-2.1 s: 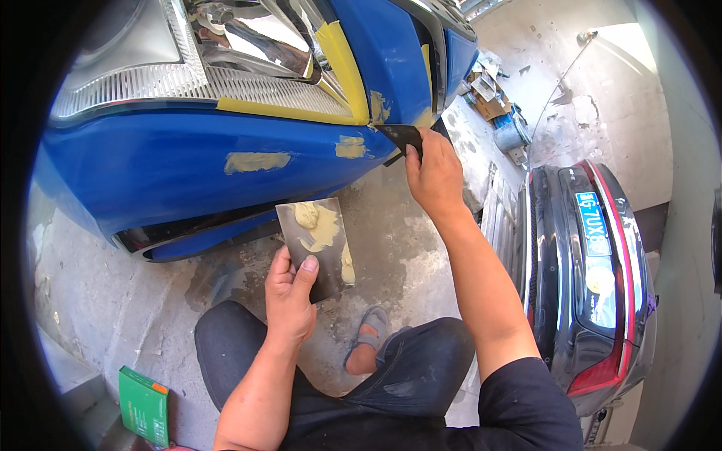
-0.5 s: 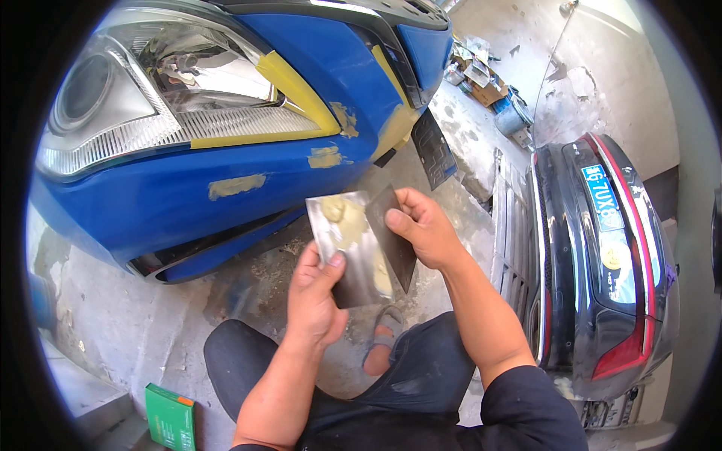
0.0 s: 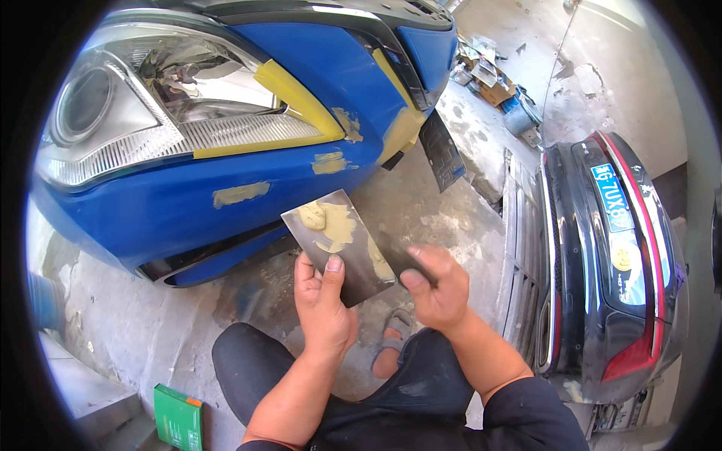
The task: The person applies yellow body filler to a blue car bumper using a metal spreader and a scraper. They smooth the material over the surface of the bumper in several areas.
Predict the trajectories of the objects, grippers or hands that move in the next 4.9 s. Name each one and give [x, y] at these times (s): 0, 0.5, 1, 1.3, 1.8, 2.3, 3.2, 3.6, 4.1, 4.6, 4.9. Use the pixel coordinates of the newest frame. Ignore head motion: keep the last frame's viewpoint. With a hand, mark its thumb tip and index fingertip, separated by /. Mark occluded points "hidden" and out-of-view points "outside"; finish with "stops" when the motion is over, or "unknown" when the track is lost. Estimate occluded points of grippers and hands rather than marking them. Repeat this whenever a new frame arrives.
metal spreader plate with yellow filler: [338, 247] [322, 240] [339, 249] [340, 252] [336, 253] [336, 256] [336, 255] [337, 254] [337, 254] [358, 263] [354, 262]
dark rectangular scraper: [404, 257] [416, 242] [420, 219] [387, 157] [372, 139] [379, 146] [376, 139] [377, 141] [386, 132] [370, 219] [371, 220]
left hand: [334, 257]/[327, 239] [314, 252]/[313, 228] [334, 256]/[333, 239] [332, 260]/[333, 243] [331, 260]/[328, 245] [330, 261]/[329, 246] [330, 261]/[328, 245] [330, 261]/[330, 245] [329, 260]/[330, 243] [346, 275]/[349, 248] [343, 274]/[346, 247]
right hand: [401, 275]/[410, 251] [426, 255]/[418, 240] [425, 207]/[421, 198] [398, 162]/[392, 149] [388, 145]/[382, 133] [395, 154]/[386, 141] [390, 146]/[384, 135] [396, 146]/[388, 135] [403, 137]/[398, 128] [379, 187]/[373, 189] [356, 137]/[385, 138]

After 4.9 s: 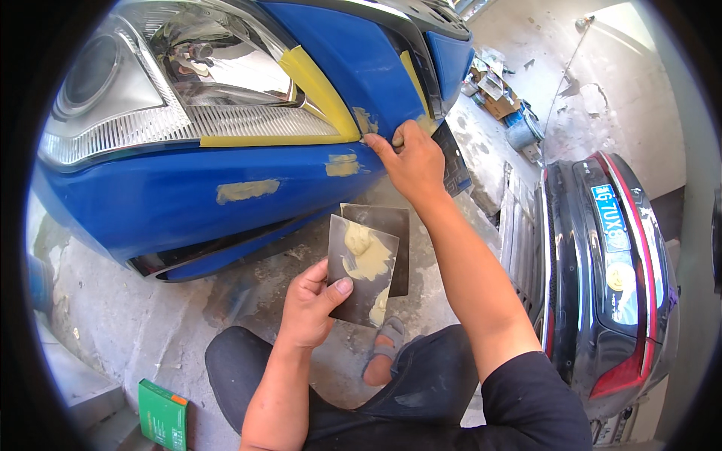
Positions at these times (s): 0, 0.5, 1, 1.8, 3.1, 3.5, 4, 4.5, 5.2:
metal spreader plate with yellow filler: [361, 271] [359, 273] [357, 271] [354, 267] [348, 275] [345, 275] [338, 270] [347, 263] [345, 264]
dark rectangular scraper: [381, 228] [381, 230] [380, 228] [377, 225] [371, 230] [369, 233] [366, 232] [363, 216] [364, 221]
right hand: [371, 140]/[400, 144] [370, 150]/[401, 163] [377, 153]/[412, 152] [382, 142]/[421, 136] [368, 146]/[402, 157] [370, 150]/[393, 175] [393, 184]/[397, 174] [391, 271]/[375, 239] [402, 195]/[387, 168]

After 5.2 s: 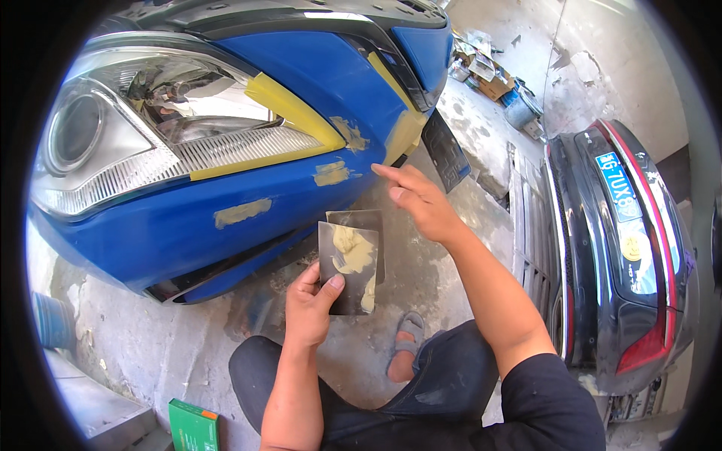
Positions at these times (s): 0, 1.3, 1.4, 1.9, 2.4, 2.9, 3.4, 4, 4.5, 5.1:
metal spreader plate with yellow filler: [347, 268] [347, 271] [348, 272] [347, 275] [345, 278] [345, 278] [340, 279] [343, 280] [340, 282] [337, 285]
dark rectangular scraper: [361, 224] [360, 228] [360, 228] [365, 233] [367, 241] [368, 241] [362, 241] stops
left hand: [342, 278]/[339, 254] [340, 283]/[338, 257] [341, 282]/[338, 257] [339, 287]/[338, 259] [338, 291]/[340, 262] stops
right hand: [394, 194]/[376, 169] [385, 181]/[358, 156] [389, 182]/[363, 157] [359, 197]/[344, 157] [352, 201]/[336, 161] [372, 191]/[348, 155] [384, 188]/[356, 154] [390, 172]/[353, 152] [396, 186]/[365, 158] [361, 201]/[352, 152]

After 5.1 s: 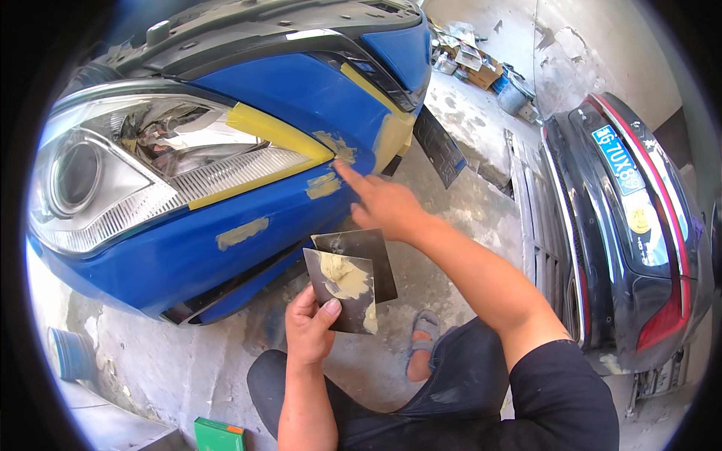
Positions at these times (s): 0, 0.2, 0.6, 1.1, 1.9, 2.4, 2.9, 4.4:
metal spreader plate with yellow filler: [342, 291] [339, 295] [335, 297] [260, 330] [317, 318] [278, 307] [253, 322] [258, 362]
dark rectangular scraper: [361, 251] [361, 257] [360, 264] [272, 304] [347, 290] [349, 304] [338, 300] [297, 271]
left hand: [336, 305]/[335, 276] [335, 308]/[334, 279] [332, 311]/[328, 279] [258, 337]/[248, 299] [314, 330]/[306, 308] [284, 326]/[270, 303] [265, 343]/[250, 322] [261, 375]/[247, 357]
right hand: [358, 207]/[344, 161] [333, 231]/[316, 182] [359, 222]/[359, 173] [304, 265]/[305, 223] [361, 286]/[354, 271] [355, 332]/[344, 291] [345, 325]/[334, 292] [296, 293]/[286, 272]

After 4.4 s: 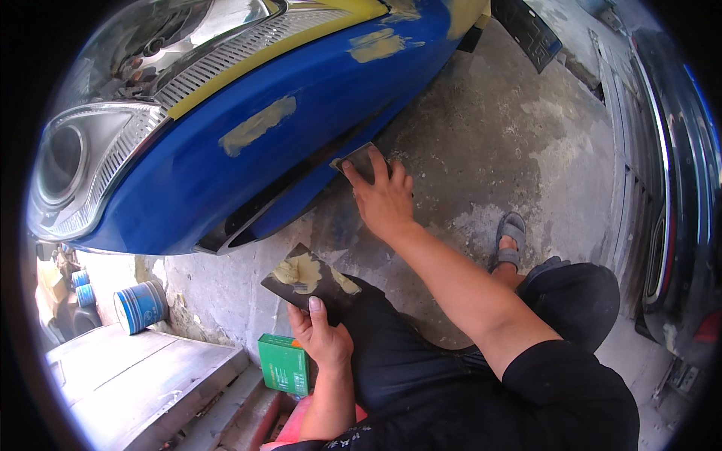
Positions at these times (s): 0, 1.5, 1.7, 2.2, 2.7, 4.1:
metal spreader plate with yellow filler: [311, 283] [307, 286] [307, 286] [307, 286] [303, 281] [305, 236]
dark rectangular scraper: [361, 166] [352, 172] [352, 166] [351, 170] [340, 185] [459, 204]
left hand: [315, 299]/[299, 278] [311, 302]/[294, 282] [311, 302]/[296, 282] [310, 303]/[296, 283] [305, 296]/[292, 277] [311, 262]/[288, 236]
right hand: [362, 192]/[347, 168] [356, 198]/[339, 171] [357, 194]/[339, 169] [355, 198]/[341, 173] [342, 220]/[324, 185] [457, 237]/[446, 195]

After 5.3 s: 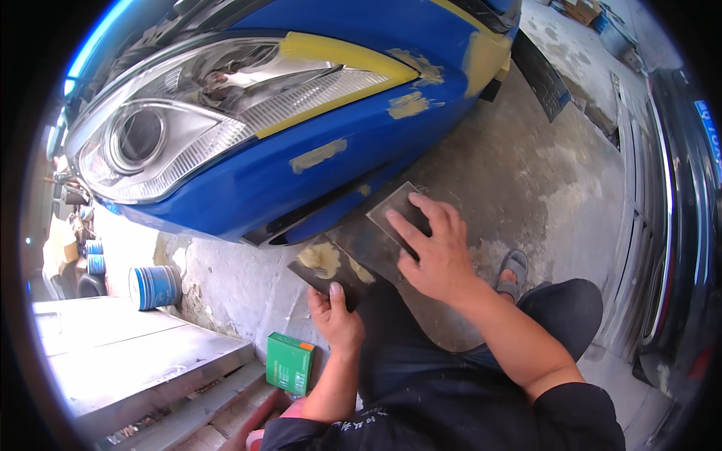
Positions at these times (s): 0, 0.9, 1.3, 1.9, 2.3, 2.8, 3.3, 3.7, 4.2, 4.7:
metal spreader plate with yellow filler: [332, 271] [316, 293] stops
dark rectangular scraper: [403, 218] [329, 207] [326, 209] [338, 199] [350, 195] [359, 189] [341, 194] [334, 198] [327, 207] [334, 197]
left hand: [333, 283]/[321, 266] [318, 303]/[307, 290] [319, 303]/[308, 290] [322, 305]/[309, 289] [321, 305]/[308, 290] [322, 305]/[309, 289] [322, 307]/[310, 293] stops
right hand: [414, 252]/[397, 217] [335, 228]/[310, 210] [334, 230]/[309, 212] [345, 219]/[323, 200] [356, 217]/[334, 196] [365, 213]/[342, 192] [351, 219]/[326, 199] [342, 221]/[317, 202] [334, 229]/[310, 211] [341, 223]/[317, 204]

